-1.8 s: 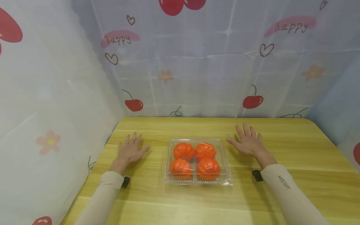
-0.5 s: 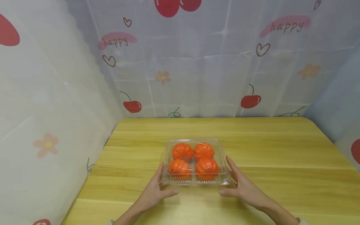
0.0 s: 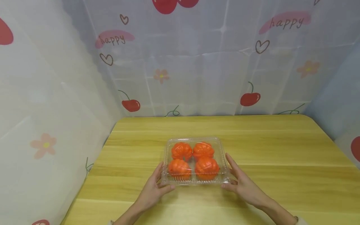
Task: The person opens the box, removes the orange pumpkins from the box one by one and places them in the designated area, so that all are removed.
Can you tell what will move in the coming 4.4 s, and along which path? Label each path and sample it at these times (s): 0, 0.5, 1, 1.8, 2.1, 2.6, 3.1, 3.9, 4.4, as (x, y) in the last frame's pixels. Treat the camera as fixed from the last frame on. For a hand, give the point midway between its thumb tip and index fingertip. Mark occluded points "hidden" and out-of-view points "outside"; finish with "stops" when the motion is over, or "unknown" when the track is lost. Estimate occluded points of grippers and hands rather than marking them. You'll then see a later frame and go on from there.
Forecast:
clear plastic clamshell box: (195, 161) (195, 161) (195, 160) (194, 154) stops
right hand: (224, 168) (224, 166) (225, 167) (223, 165) (223, 165) (217, 160) (206, 160) (204, 165) (204, 166)

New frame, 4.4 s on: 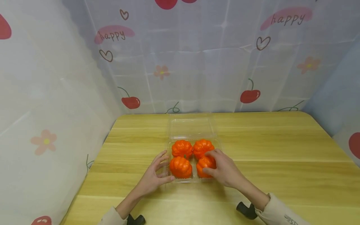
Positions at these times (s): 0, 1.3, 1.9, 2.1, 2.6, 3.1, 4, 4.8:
small orange pumpkin: (207, 166) (209, 164) (214, 163) (217, 161) (225, 161) (234, 158) (241, 146) (243, 146)
right hand: (205, 162) (211, 160) (215, 162) (219, 160) (225, 162) (236, 159) (244, 149) (247, 149)

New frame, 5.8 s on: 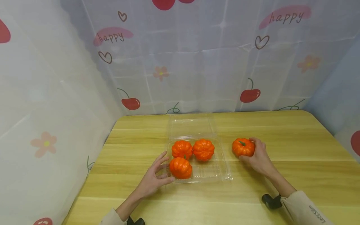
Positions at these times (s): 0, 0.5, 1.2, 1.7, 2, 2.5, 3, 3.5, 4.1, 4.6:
right hand: (246, 149) (246, 148) (230, 150) (210, 151) (202, 150) (200, 147) (202, 149) stops

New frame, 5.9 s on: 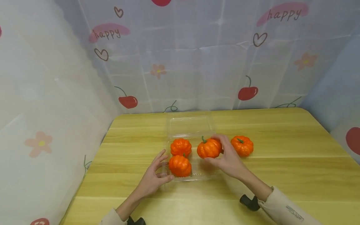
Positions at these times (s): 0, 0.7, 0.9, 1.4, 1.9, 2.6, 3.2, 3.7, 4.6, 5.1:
small orange pumpkin: (209, 149) (222, 148) (230, 149) (249, 149) (262, 147) (268, 143) (267, 145) (267, 148) stops
right hand: (208, 148) (221, 147) (230, 147) (250, 147) (262, 144) (270, 142) (270, 145) (270, 148) (274, 147) (259, 146)

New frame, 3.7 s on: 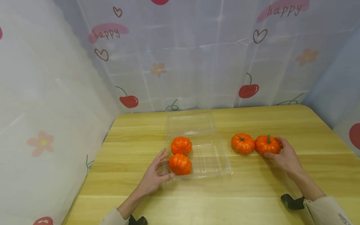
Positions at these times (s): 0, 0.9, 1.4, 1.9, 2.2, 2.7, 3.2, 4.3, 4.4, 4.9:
small orange pumpkin: (180, 164) (180, 164) (180, 164) (180, 164) (180, 164) (180, 164) (180, 163) (182, 162) (183, 161) (190, 157)
right hand: (271, 146) (275, 145) (259, 144) (224, 152) (206, 157) (187, 161) (181, 162) (184, 159) (185, 159) (192, 157)

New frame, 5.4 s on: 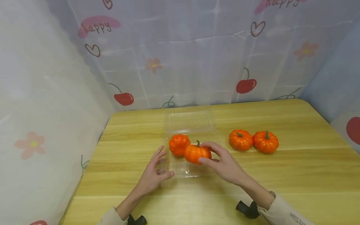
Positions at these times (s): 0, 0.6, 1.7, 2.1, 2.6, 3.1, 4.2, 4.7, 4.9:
small orange pumpkin: (198, 154) (209, 156) (243, 155) (249, 158) stops
right hand: (200, 153) (211, 154) (247, 154) (251, 156) (248, 158) (249, 159) (245, 158) (214, 148) (202, 144)

